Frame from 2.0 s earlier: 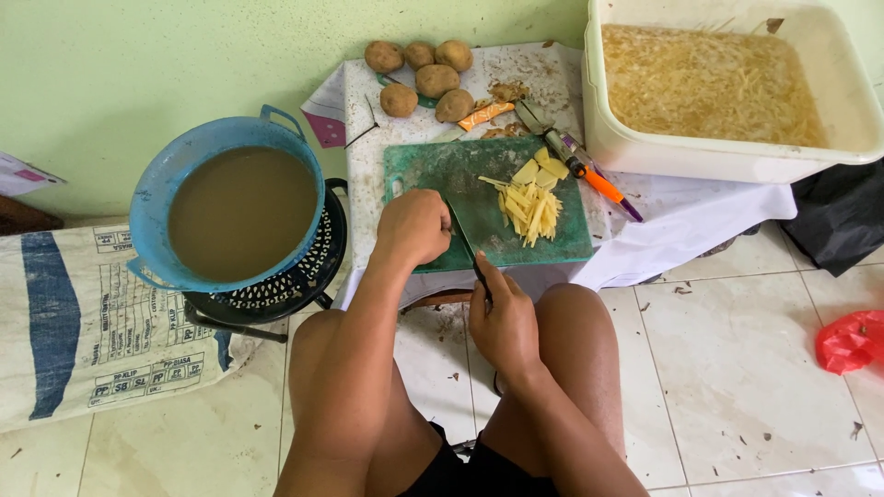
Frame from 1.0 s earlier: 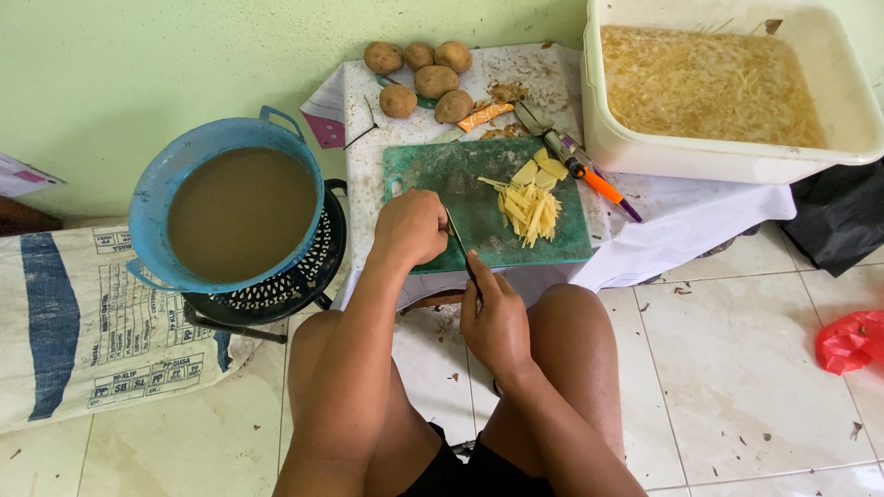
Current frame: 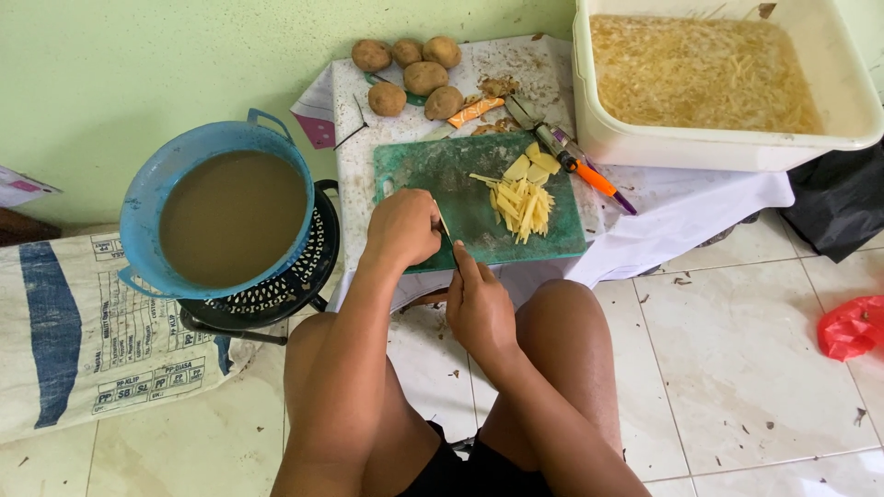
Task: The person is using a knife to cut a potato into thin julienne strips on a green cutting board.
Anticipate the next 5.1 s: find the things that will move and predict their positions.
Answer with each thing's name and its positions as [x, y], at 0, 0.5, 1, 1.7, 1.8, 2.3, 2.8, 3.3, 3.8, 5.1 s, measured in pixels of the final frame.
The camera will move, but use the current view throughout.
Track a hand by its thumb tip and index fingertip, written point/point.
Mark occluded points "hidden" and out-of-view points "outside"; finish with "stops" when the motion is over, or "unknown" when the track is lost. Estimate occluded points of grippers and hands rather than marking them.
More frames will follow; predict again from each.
black-handled kitchen knife: [452, 246] [459, 257] [463, 254] [458, 252] [457, 251] [454, 250] [451, 246] [453, 246] [458, 260] [508, 248]
potato slice cut into thin strips: [442, 221] [446, 228] hidden hidden hidden hidden hidden hidden hidden [499, 194]
left hand: [431, 225]/[430, 239] [432, 226]/[429, 243] [431, 230]/[432, 244] [426, 225]/[424, 233] [426, 227]/[424, 235] [427, 224]/[424, 232] [424, 222]/[420, 226] [425, 223]/[422, 224] [426, 223]/[421, 225] [484, 226]/[491, 205]
right hand: [462, 276]/[457, 243] [467, 289]/[463, 256] [473, 290]/[469, 256] [468, 286]/[464, 252] [467, 285]/[463, 250] [467, 285]/[462, 252] [463, 279]/[457, 246] [465, 279]/[459, 246] [470, 294]/[464, 260] [514, 273]/[511, 238]

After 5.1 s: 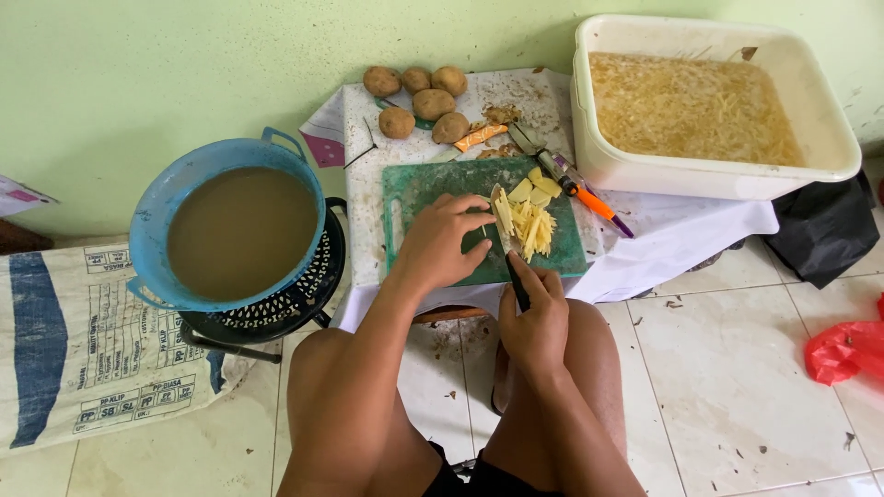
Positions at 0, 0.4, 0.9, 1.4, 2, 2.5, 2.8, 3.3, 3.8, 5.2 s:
black-handled kitchen knife: [508, 262] [508, 258] [504, 261] [494, 261] [510, 239] [503, 233] [483, 217] [478, 214] [478, 215] [460, 204]
left hand: [487, 240]/[494, 220] [495, 253]/[501, 231] [490, 260]/[504, 230] [457, 242]/[486, 196] [465, 215]/[457, 182] [493, 217]/[489, 222] [471, 199]/[473, 207] [464, 196]/[470, 203] [466, 198]/[470, 205] [445, 189]/[451, 193]
right hand: [514, 286]/[512, 253] [511, 288]/[507, 255] [506, 290]/[501, 258] [502, 289]/[502, 258] [527, 275]/[524, 250] [517, 267]/[510, 246] [541, 250]/[546, 235] [588, 200]/[584, 182] [576, 196]/[578, 184] [540, 190]/[541, 179]

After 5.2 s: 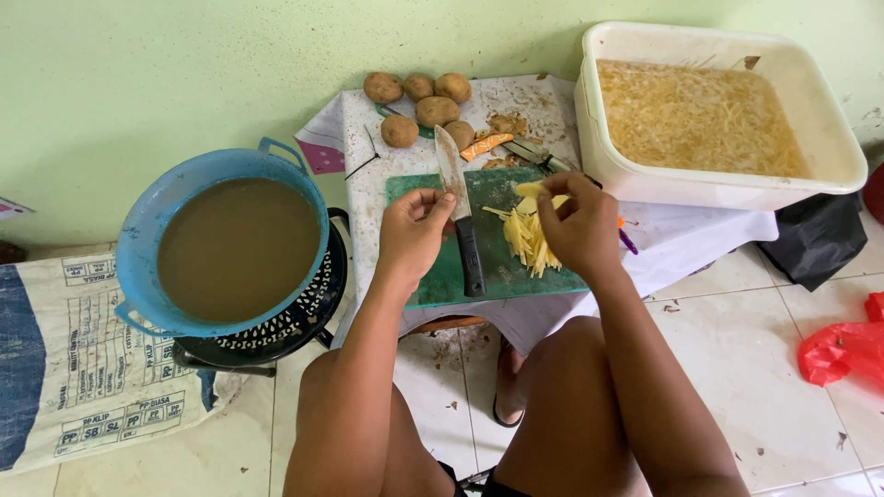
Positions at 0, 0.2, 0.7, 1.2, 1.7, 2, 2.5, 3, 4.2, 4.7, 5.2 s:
black-handled kitchen knife: [463, 215] [446, 213] [439, 215] [491, 243] [464, 263] [459, 263] [456, 260] [457, 258] [453, 257] [464, 260] [456, 262]
thin yellow potato slice: [530, 189] [515, 200] [478, 225] [444, 248] stops
left hand: [448, 200]/[453, 204] [432, 197]/[436, 203] [423, 200]/[429, 203] [439, 237]/[436, 238] [433, 251]/[438, 250] [433, 252]/[436, 252] [435, 251]/[435, 253] [435, 253]/[436, 251] [431, 253]/[431, 258] stops
right hand: [543, 201]/[544, 189] [471, 246]/[459, 240] [469, 226]/[464, 213] [505, 272]/[502, 253] [483, 296]/[471, 260] [476, 299]/[467, 260] [474, 299]/[463, 260] [473, 301]/[462, 262] [473, 297]/[461, 261] [481, 306]/[472, 267] [475, 306]/[463, 268]

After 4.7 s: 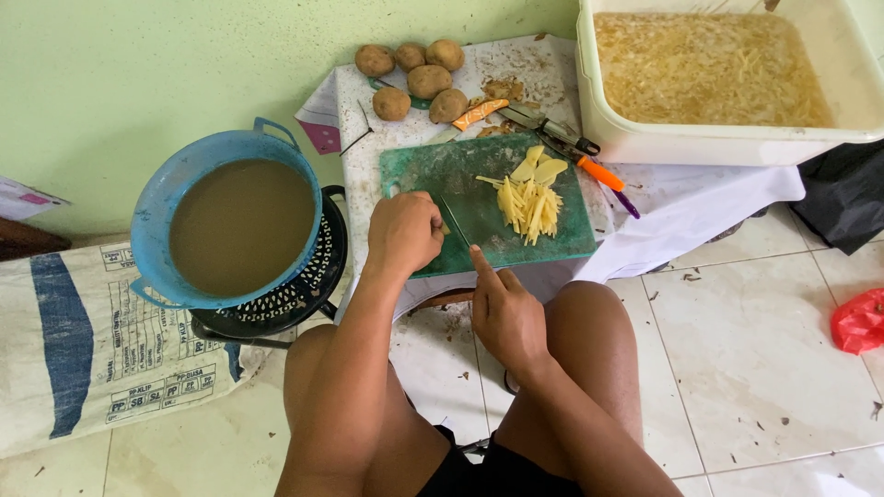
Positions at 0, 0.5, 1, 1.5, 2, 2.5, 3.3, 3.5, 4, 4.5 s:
black-handled kitchen knife: [466, 239] [457, 241] [457, 240] [461, 245] [468, 235] [455, 237] [449, 233] [452, 235] [449, 232] [461, 232]
right hand: [484, 285]/[474, 245] [478, 286]/[464, 247] [479, 286]/[464, 245] [482, 290]/[467, 253] [488, 280]/[476, 240] [475, 280]/[462, 242] [467, 274]/[453, 236] [470, 277]/[456, 239] [468, 272]/[456, 235] [479, 275]/[468, 236]

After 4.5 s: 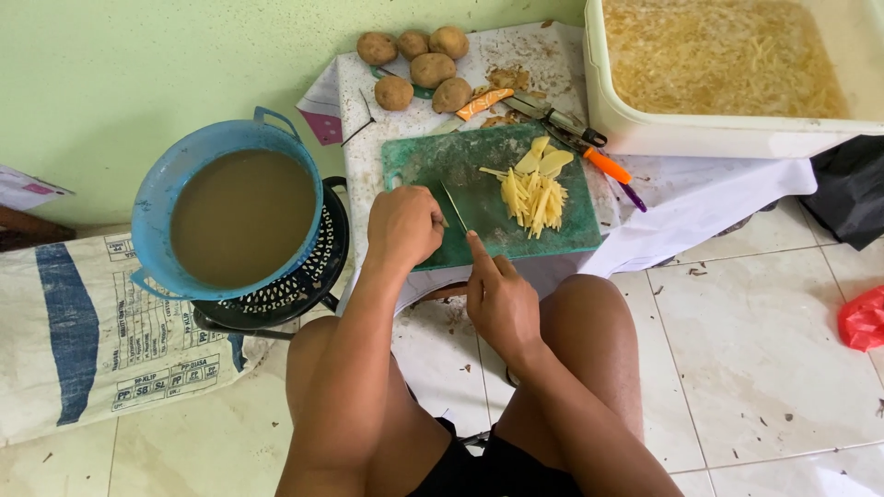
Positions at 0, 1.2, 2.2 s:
right hand: [481, 271]/[471, 231] [468, 272]/[455, 230] [476, 288]/[468, 250]

